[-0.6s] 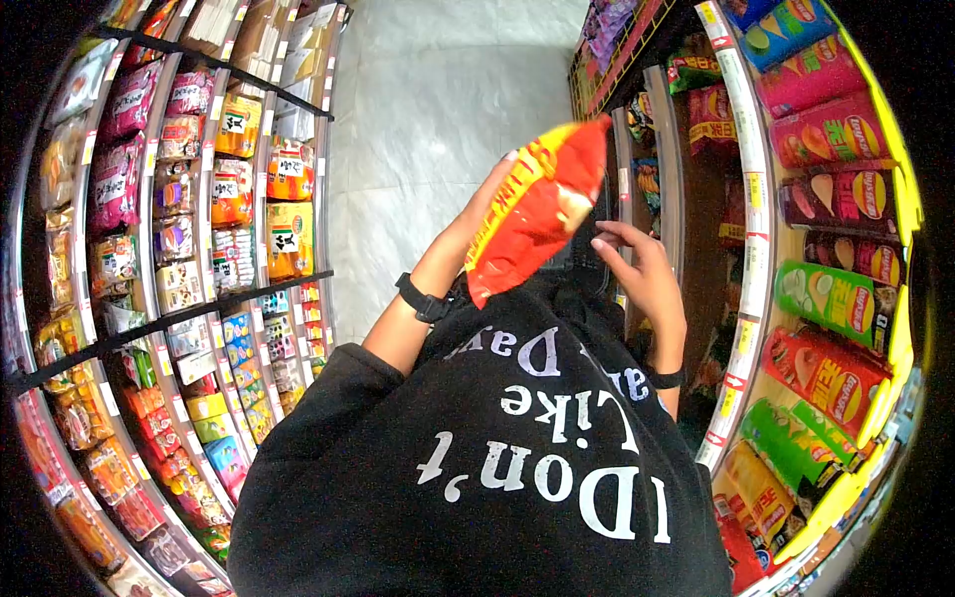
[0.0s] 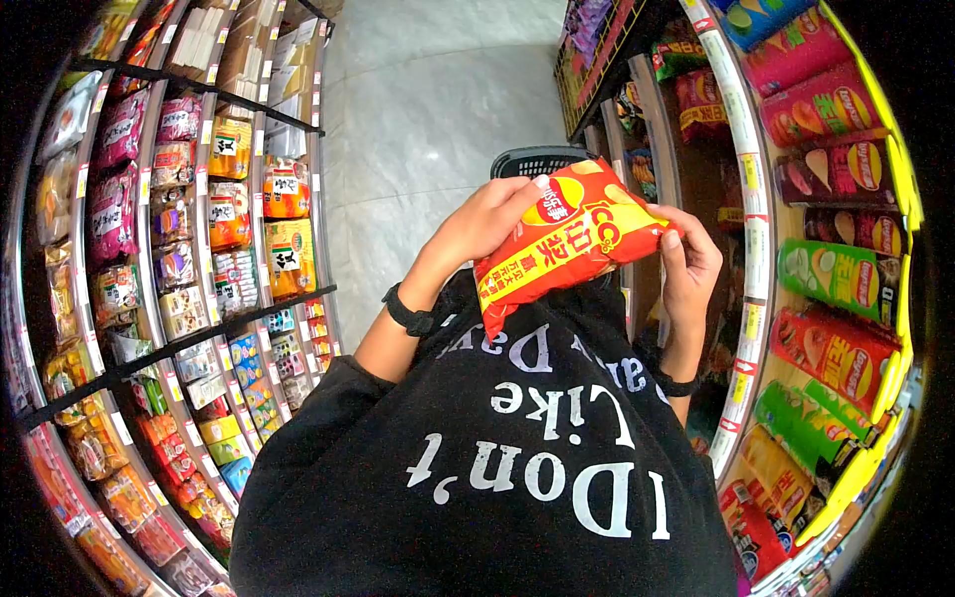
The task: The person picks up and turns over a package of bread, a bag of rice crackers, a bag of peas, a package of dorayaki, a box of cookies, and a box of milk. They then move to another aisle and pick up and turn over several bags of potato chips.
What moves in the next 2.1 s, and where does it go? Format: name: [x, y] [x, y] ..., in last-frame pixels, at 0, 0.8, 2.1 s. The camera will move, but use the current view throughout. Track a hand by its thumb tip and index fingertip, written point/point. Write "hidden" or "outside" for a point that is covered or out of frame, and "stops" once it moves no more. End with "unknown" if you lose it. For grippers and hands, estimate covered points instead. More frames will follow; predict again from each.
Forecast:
red and yellow potato chip bag: [567, 239] [575, 250] [529, 142]
left hand: [539, 180]/[541, 203] [552, 186]/[556, 215] [476, 135]/[504, 136]
right hand: [662, 226]/[651, 205] [680, 220]/[669, 218] [590, 245]/[610, 256]

